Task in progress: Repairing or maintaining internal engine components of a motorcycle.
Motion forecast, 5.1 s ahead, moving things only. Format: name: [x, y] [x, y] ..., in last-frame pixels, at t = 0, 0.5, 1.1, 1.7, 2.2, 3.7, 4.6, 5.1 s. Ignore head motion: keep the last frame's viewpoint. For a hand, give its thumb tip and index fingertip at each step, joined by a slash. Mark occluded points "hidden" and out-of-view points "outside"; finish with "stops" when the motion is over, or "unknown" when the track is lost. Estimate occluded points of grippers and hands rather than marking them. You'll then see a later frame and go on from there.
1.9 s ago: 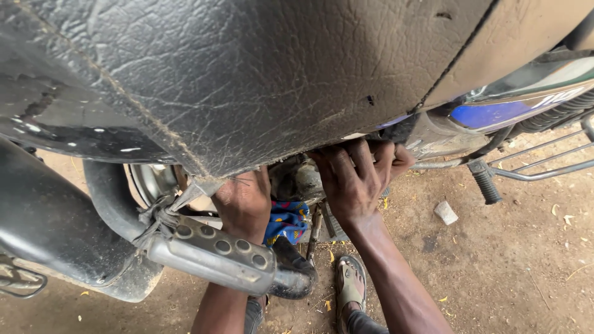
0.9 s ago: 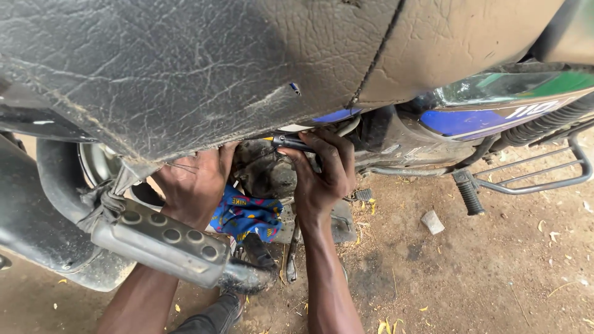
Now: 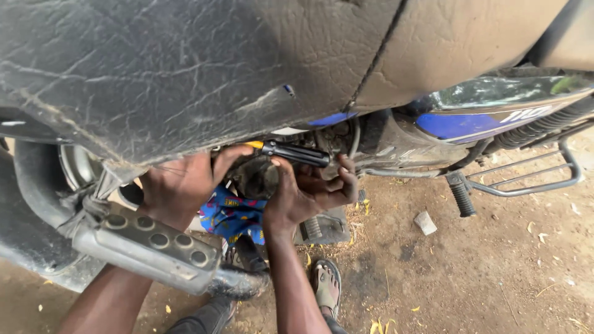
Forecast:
black and yellow screwdriver: [269, 148] [268, 144] [291, 139] [325, 245] [318, 233] [341, 151] [344, 146] [344, 146]
tubular metal socket spanner: hidden hidden [220, 150] [211, 148] hidden [213, 147] [206, 147] [200, 146]
left hand: [235, 157]/[205, 162] [237, 149]/[198, 163] [224, 148]/[202, 158] [222, 148]/[209, 145] [213, 148]/[190, 134] [213, 152]/[205, 145] [220, 148]/[204, 137] [213, 146]/[195, 134]
right hand: [276, 159]/[339, 166] [284, 151]/[307, 138] [290, 135]/[327, 110] [351, 238]/[367, 233] [336, 227]/[351, 224] [345, 185]/[358, 170] [324, 238]/[302, 224] outside

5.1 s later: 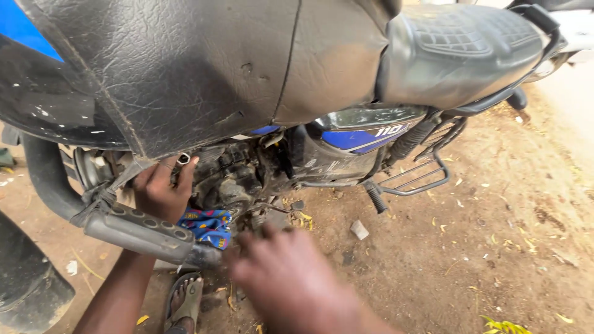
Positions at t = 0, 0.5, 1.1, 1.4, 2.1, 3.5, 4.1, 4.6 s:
left hand: [192, 160]/[179, 153] [187, 163]/[176, 160] [199, 186]/[192, 183] [197, 185]/[191, 188] [195, 186]/[194, 176] [202, 185]/[200, 170] [203, 186]/[199, 169] [201, 185]/[198, 165]

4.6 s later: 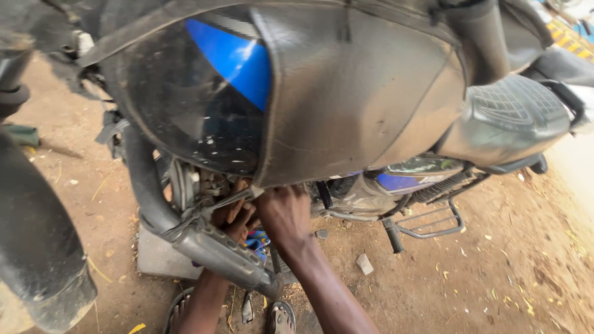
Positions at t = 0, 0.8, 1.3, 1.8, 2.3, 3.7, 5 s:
left hand: [248, 206]/[244, 185] [252, 211]/[235, 218] [251, 212]/[236, 217] [250, 205]/[246, 185] [247, 209]/[245, 191] [252, 207]/[247, 200] [254, 208]/[248, 179]

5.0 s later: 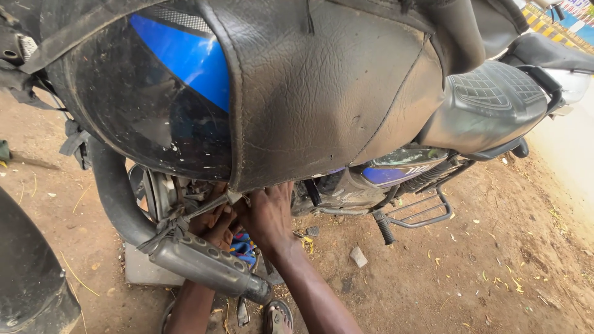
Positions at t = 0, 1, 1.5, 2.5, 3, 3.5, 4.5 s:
tubular metal socket spanner: hidden hidden hidden [213, 220] [203, 222] [199, 225] [198, 224]
left hand: [232, 211]/[225, 181] [230, 210]/[224, 179] [234, 208]/[222, 178] [226, 223]/[211, 192] [222, 237]/[218, 216] [216, 223]/[207, 216] [218, 228]/[204, 217]
right hand: [239, 202]/[244, 187] [244, 203]/[244, 200] [241, 198]/[243, 191] [222, 223]/[225, 218] [252, 192]/[249, 180] [241, 184]/[245, 176] [243, 183]/[247, 179]

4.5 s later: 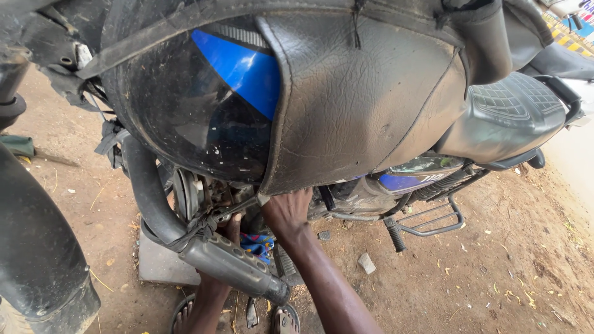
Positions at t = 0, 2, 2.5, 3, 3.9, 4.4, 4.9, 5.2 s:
tubular metal socket spanner: [223, 218] [227, 213] [230, 216] [228, 215] [234, 212] stops
left hand: [241, 223]/[228, 212] [222, 240]/[229, 234] [242, 240]/[239, 237] [243, 237]/[241, 233] [251, 220]/[239, 205] [250, 224]/[247, 221] [248, 231]/[246, 215] [216, 242]/[225, 223]

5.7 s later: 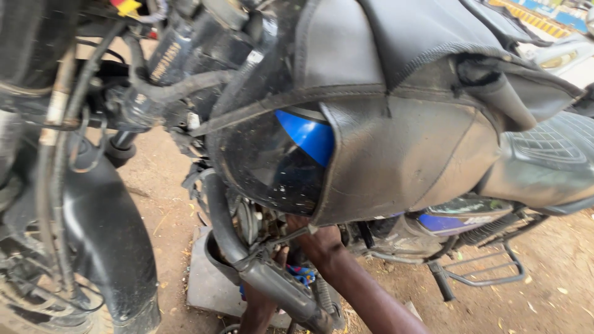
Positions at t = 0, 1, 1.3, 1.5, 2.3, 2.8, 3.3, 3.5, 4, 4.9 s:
tubular metal socket spanner: hidden hidden hidden hidden [297, 255] [299, 256] [291, 250] [297, 251] [295, 244] [289, 233]
spark plug: hidden hidden hidden hidden [330, 260] [331, 261] [335, 253] [329, 248] hidden hidden
left hand: [255, 256]/[265, 244] [285, 253]/[275, 243] [273, 261]/[274, 251] [268, 266]/[277, 255] [319, 261]/[320, 249] [320, 261]/[319, 251] [310, 248]/[306, 246] [315, 249]/[312, 238] [313, 241]/[303, 217] [304, 240]/[297, 218]
right hand: [308, 215]/[303, 198] [298, 208]/[295, 196] [303, 206]/[299, 219] [311, 240]/[318, 235] [334, 266]/[332, 257] [335, 265]/[330, 257] [341, 263]/[341, 253] [336, 258]/[337, 249] [322, 229]/[324, 229] [307, 234]/[321, 233]

